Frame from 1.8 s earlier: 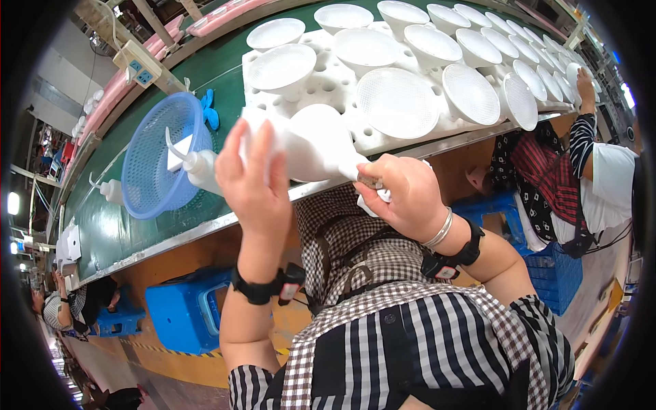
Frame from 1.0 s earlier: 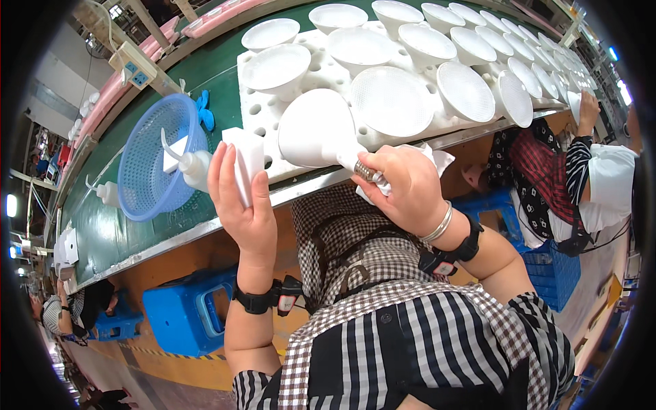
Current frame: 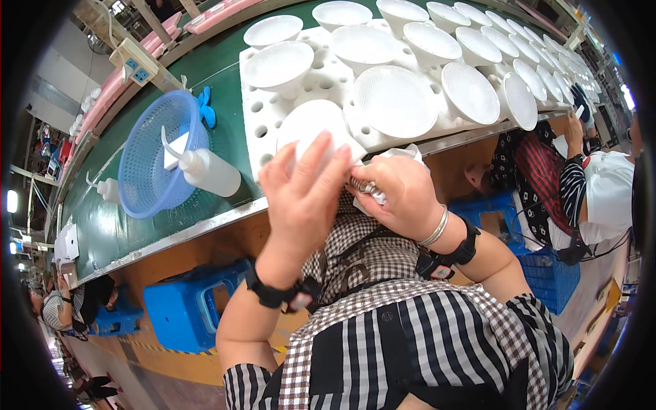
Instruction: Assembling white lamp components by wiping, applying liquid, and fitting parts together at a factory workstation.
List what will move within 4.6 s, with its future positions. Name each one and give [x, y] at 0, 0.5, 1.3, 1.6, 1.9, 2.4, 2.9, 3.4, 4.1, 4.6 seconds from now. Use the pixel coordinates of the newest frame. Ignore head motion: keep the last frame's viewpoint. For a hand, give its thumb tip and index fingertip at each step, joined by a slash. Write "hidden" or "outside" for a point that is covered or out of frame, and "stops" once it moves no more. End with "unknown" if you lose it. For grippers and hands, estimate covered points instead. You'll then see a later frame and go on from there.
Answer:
white cone-shaped lamp bulb: [318, 131] [321, 154] [310, 165] [306, 151] [311, 148] [298, 159] [305, 169] [358, 182] [402, 185] [409, 191]
white sponge block: [320, 154] [251, 160] [273, 196] [268, 196] [268, 167] [284, 154] [265, 157] [322, 147] [307, 160] [327, 144]
white wiping cloth: [402, 157] [399, 164] [373, 203] [365, 219] [356, 210] [349, 218] [381, 224] [376, 242] [398, 243] [403, 242]
left hand: [332, 174]/[345, 152] [260, 168]/[241, 147] [288, 214]/[279, 197] [283, 213]/[270, 196] [287, 185]/[280, 160] [327, 182]/[298, 142] [303, 174]/[276, 142] [322, 174]/[308, 138] [307, 178]/[289, 140] [340, 168]/[339, 140]
right hand: [358, 189]/[355, 174] [363, 209]/[364, 199] [351, 201]/[355, 183] [348, 169]/[364, 147] [352, 155]/[360, 140] [328, 187]/[324, 165] [373, 193]/[356, 163] [398, 216]/[365, 164] [461, 171]/[381, 163] [469, 170]/[378, 168]

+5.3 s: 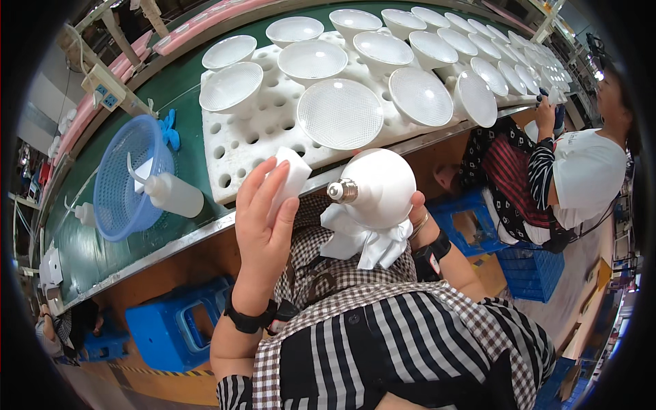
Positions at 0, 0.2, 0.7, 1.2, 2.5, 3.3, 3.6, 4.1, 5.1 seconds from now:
white cone-shaped lamp bulb: [374, 189] [373, 190] [363, 208] [369, 198] [310, 182] [296, 266] [306, 256] [305, 187] [294, 192]
white sponge block: [289, 179] [315, 185] [300, 177] [285, 185] [135, 204] stops
white wiping cloth: [367, 238] [368, 245] [368, 255] [371, 246] [334, 253] [334, 205] [333, 200] [240, 150] [257, 133]
left hand: [296, 200]/[287, 168] [326, 218]/[326, 191] [316, 204]/[304, 177] [297, 210]/[290, 181] [340, 261]/[335, 219] [294, 229]/[298, 179] [291, 211]/[302, 175] [272, 207]/[279, 181] [233, 159]/[231, 159]
right hand: [421, 194]/[363, 170] [416, 195]/[355, 165] [410, 177]/[336, 186] [425, 179]/[339, 176] [371, 194]/[303, 164] [311, 298]/[276, 228] [347, 271]/[294, 202] [354, 199]/[297, 163] [316, 229]/[308, 138]

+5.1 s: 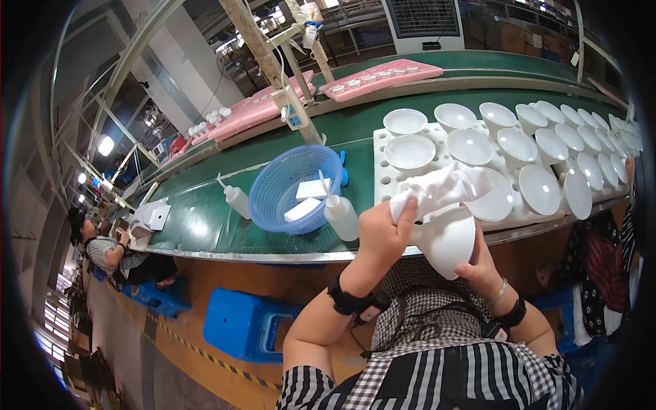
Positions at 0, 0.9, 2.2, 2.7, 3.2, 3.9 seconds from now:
white cone-shaped lamp bulb: [446, 241] [438, 250] [442, 268] [413, 267] [429, 285] [451, 294]
white wiping cloth: [436, 192] [424, 198] [441, 208] [432, 215] [434, 226] [461, 257]
left hand: [417, 204]/[411, 204] [409, 206]/[408, 199] [414, 206]/[413, 212] [401, 241]/[424, 247] [408, 245]/[422, 253] [471, 271]/[461, 246]
right hand: [458, 267]/[461, 206] [475, 242]/[445, 228] [474, 233]/[429, 253] [435, 295]/[436, 242] [426, 283]/[427, 259] [436, 285]/[437, 271]

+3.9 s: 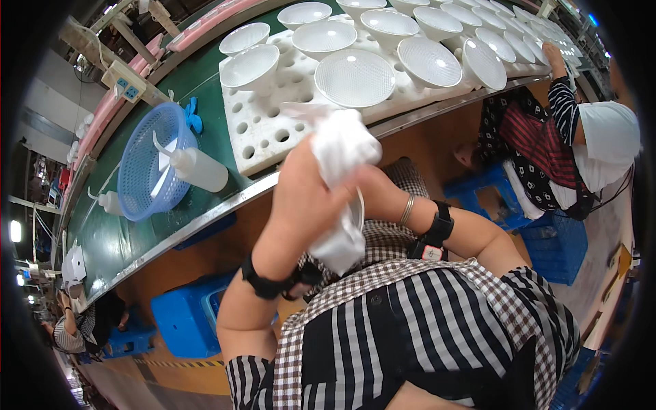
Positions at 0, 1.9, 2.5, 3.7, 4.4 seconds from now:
white cone-shaped lamp bulb: [356, 208] [330, 143] [339, 164] [350, 57] [257, 45]
white wiping cloth: [343, 164] [290, 125] [241, 133] [259, 131] [261, 124]
left hand: [363, 176]/[340, 150] [303, 156]/[289, 129] [239, 129]/[235, 119] [267, 125]/[255, 120] [274, 129]/[259, 120]
right hand: [333, 204]/[328, 187] [328, 181]/[336, 186] [370, 204]/[349, 197] [440, 95]/[410, 49] [334, 50]/[332, 8]

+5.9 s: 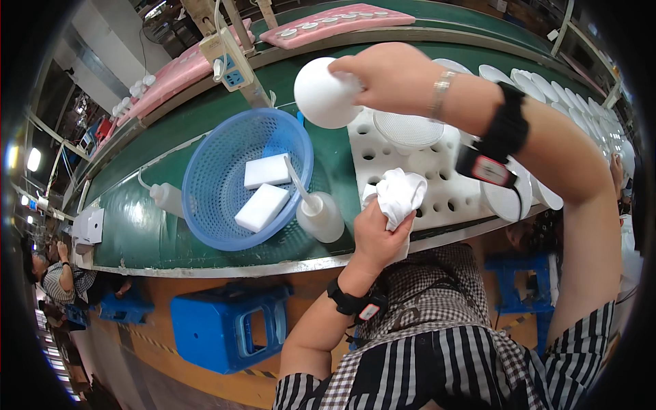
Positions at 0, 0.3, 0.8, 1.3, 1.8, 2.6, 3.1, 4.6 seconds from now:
white cone-shaped lamp bulb: [328, 92] [325, 117] [307, 139] [308, 131] [310, 125] stops
white wiping cloth: [398, 198] [399, 199] [403, 204] [401, 205] [394, 199] [376, 200] [416, 211] [395, 195]
white cone-shaped lamp bulb: [507, 195] [507, 195] hidden hidden hidden [506, 183] [507, 225] [500, 227]
blue plastic basket: [247, 179] [247, 179] [239, 188] [233, 193] stops
left hand: [412, 212]/[401, 194] [414, 217]/[403, 198] [413, 222]/[403, 201] [417, 222]/[405, 199] [406, 217]/[397, 195] [386, 208]/[377, 191] [428, 237]/[415, 207] [398, 189]/[391, 176]
right hand: [362, 95]/[340, 72] [342, 103]/[324, 100] [307, 124]/[287, 124] [312, 116]/[297, 108] [471, 215]/[452, 189] [475, 195]/[484, 181] [473, 218]/[471, 189] [492, 217]/[483, 198]

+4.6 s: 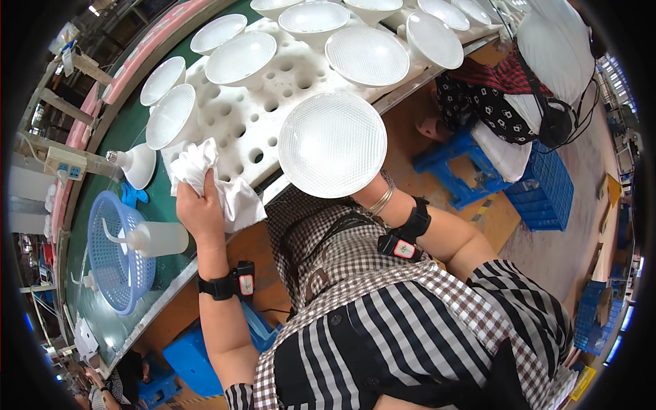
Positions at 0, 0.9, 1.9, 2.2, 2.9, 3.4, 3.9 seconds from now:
white wiping cloth: [210, 179] [271, 169] [223, 164] [221, 161] [223, 160] [221, 162] [209, 156]
white cone-shaped lamp bulb: [332, 145] [340, 173] [350, 134] [345, 145] [327, 138] [325, 143] [317, 153]
left hand: [208, 174]/[198, 166] [280, 213]/[267, 179] [227, 168]/[212, 158] [229, 171]/[216, 163] [230, 169]/[216, 159] [229, 169]/[215, 161] [229, 170]/[209, 158]
right hand: [342, 134]/[320, 120] [345, 142]/[302, 151] [348, 114]/[311, 117] [340, 121]/[308, 125] [334, 110]/[308, 104] [330, 117]/[304, 114] [316, 130]/[297, 129]

